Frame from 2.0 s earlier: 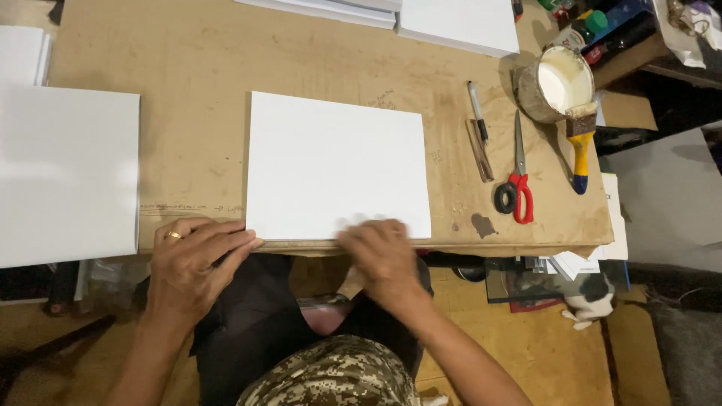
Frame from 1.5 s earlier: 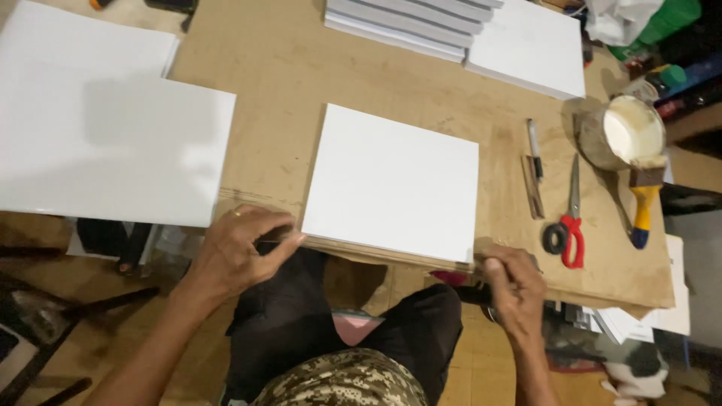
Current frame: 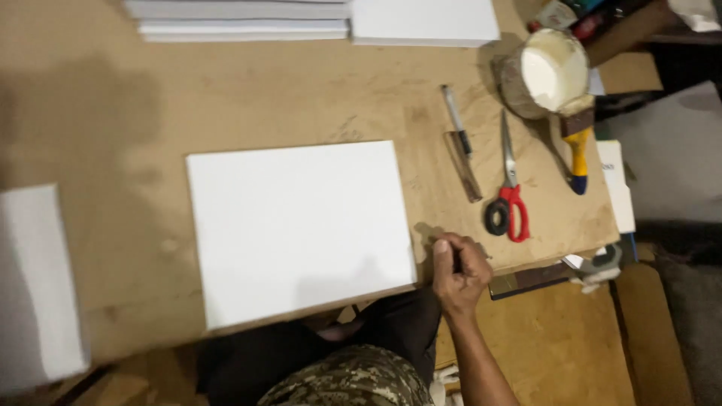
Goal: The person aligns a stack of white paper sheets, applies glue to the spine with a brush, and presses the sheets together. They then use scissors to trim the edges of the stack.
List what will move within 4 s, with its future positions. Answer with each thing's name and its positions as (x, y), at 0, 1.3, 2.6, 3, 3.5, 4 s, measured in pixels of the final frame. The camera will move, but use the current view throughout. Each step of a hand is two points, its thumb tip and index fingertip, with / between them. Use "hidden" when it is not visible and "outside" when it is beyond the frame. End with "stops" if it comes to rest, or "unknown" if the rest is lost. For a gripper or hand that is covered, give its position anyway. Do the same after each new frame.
bound white paper stack: (300, 231) (304, 233) (307, 229) (310, 219) stops
flat brown folding tool: (464, 168) (464, 168) (457, 166) (450, 189) (270, 288) (391, 269)
right hand: (447, 237)/(439, 234) (399, 299)/(389, 301) (460, 183)/(471, 164) (442, 217)/(447, 195) (307, 329)/(285, 293) (386, 313)/(394, 279)

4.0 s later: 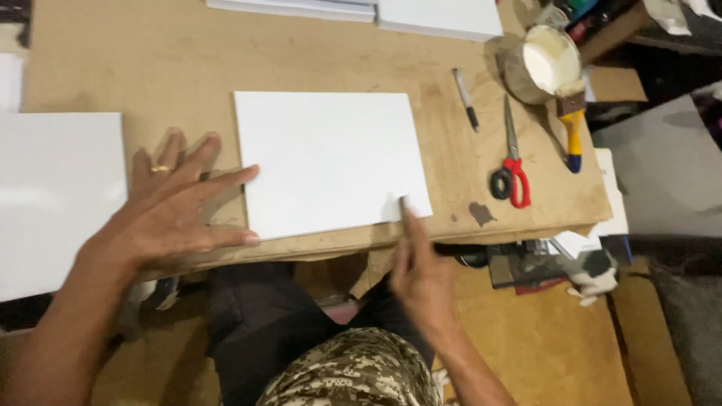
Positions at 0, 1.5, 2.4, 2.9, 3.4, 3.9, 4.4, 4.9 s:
bound white paper stack: (332, 160) (327, 161) (336, 161) (337, 159) (327, 167) (330, 186) (337, 178) (314, 205)
red and black scissors: (513, 162) (513, 162) (513, 162) (513, 162) (527, 203) (530, 183) stops
flat brown folding tool: (404, 211) (385, 212) (466, 168) stops
white pen with black grip: (466, 99) (466, 99) (466, 99) (466, 99) (466, 99) (466, 99) (482, 79) (361, 189)
left hand: (256, 240)/(257, 165) (260, 250)/(254, 175) (261, 238)/(265, 232) (288, 222)/(256, 213) (325, 97)/(312, 100) (339, 130)/(327, 116) (380, 241)/(384, 231) (317, 278)/(327, 265)
right hand: (398, 247)/(407, 211) (391, 245)/(391, 208) (284, 249)/(278, 239) (482, 202)/(476, 198) (517, 231)/(532, 224) (524, 204)/(534, 200) (480, 106)/(495, 78) (338, 194)/(328, 188)

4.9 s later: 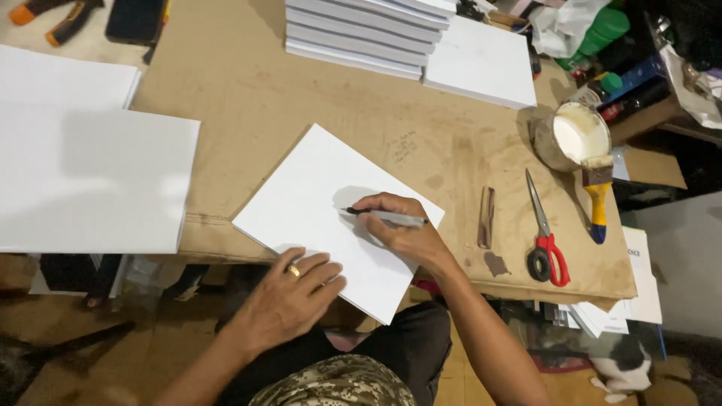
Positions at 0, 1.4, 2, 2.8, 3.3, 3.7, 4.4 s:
bound white paper stack: (338, 223) (433, 149) (332, 191) (334, 210) (337, 216) (360, 238) (376, 241)
red and black scissors: (545, 238) (550, 227) (548, 231) (540, 299) (464, 363) (446, 368) (426, 394)
white pen with black grip: (384, 215) (485, 180) stops
left hand: (329, 289)/(341, 279) (396, 159)/(385, 152) (235, 271)/(208, 239) (351, 296)/(349, 305) (367, 296)/(369, 298) (289, 280)/(304, 279) (414, 327)/(405, 316)
right hand: (362, 215)/(354, 209) (553, 226)/(554, 226) (557, 243)/(557, 243) (516, 315)/(519, 316) (436, 384)/(442, 377) (420, 386)/(422, 390) outside

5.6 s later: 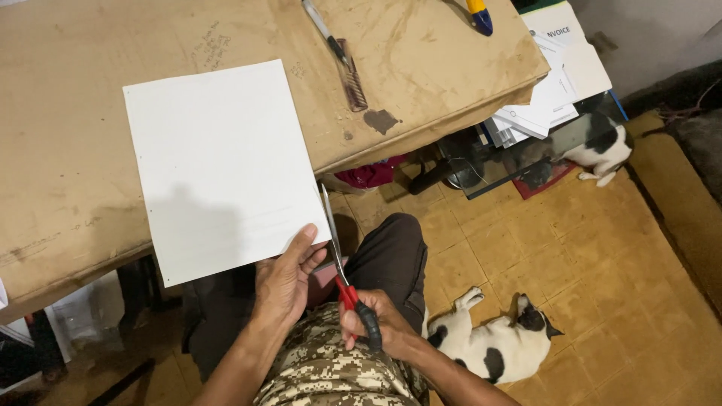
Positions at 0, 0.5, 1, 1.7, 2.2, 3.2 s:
bound white paper stack: (224, 168) (225, 169) (225, 170) (225, 173) (237, 206) (242, 247)
left hand: (314, 231)/(303, 225) (314, 230)/(307, 226) (313, 230)/(300, 217) (283, 235)/(289, 232) (295, 267)/(292, 263) (280, 306)/(243, 293)
right hand: (342, 316)/(344, 326) (339, 314)/(344, 323) (334, 317)/(350, 328) (341, 315)/(355, 324) (332, 313)/(353, 323) (337, 328)/(330, 317)

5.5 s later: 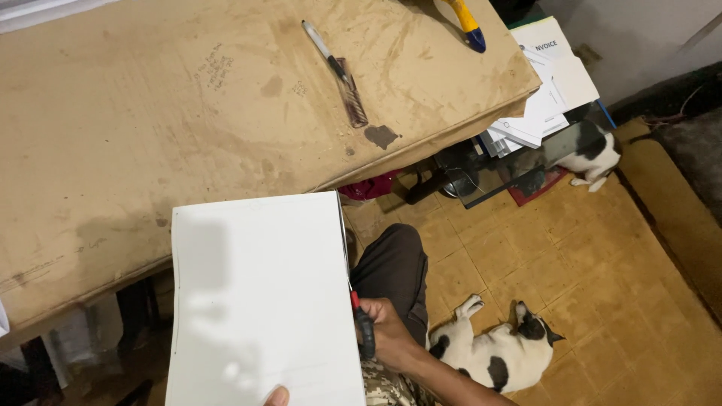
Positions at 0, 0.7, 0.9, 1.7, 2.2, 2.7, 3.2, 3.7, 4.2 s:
bound white paper stack: hidden (191, 225) (193, 201) (210, 201) (211, 204) stops
red and black scissors: (354, 298) (392, 265) (388, 269) (360, 299) (357, 294) (355, 296) (356, 296) (358, 299) (365, 294)
right hand: (337, 325)/(340, 324) (372, 281)/(386, 298) (368, 286)/(380, 306) (359, 332)/(360, 341) (354, 326)/(359, 336) (350, 327)/(358, 336) (345, 325)/(363, 336) (346, 326)/(364, 340) (352, 327)/(374, 340)

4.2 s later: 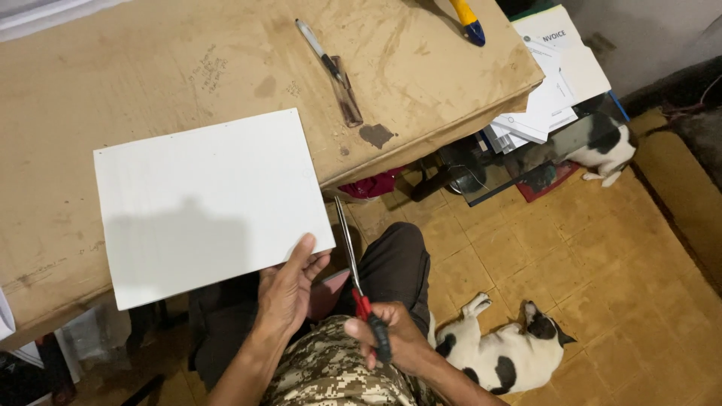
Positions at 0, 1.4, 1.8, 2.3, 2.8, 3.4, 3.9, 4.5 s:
bound white paper stack: (211, 204) (217, 219) (225, 247) (223, 249) (226, 273) (225, 282) (223, 282) (228, 298)
left hand: (311, 242)/(301, 237) (290, 257)/(284, 255) (299, 290)/(304, 296) (295, 292)/(294, 293) (297, 313)/(275, 297) (298, 321)/(266, 301) (296, 318)/(261, 307) (300, 338)/(281, 327)
right hand: (345, 326)/(367, 340) (353, 334)/(365, 354) (336, 329)/(359, 337) (352, 332)/(362, 347) (335, 331)/(331, 327) (333, 327)/(334, 334) (342, 333)/(340, 340) (331, 320)/(327, 319)

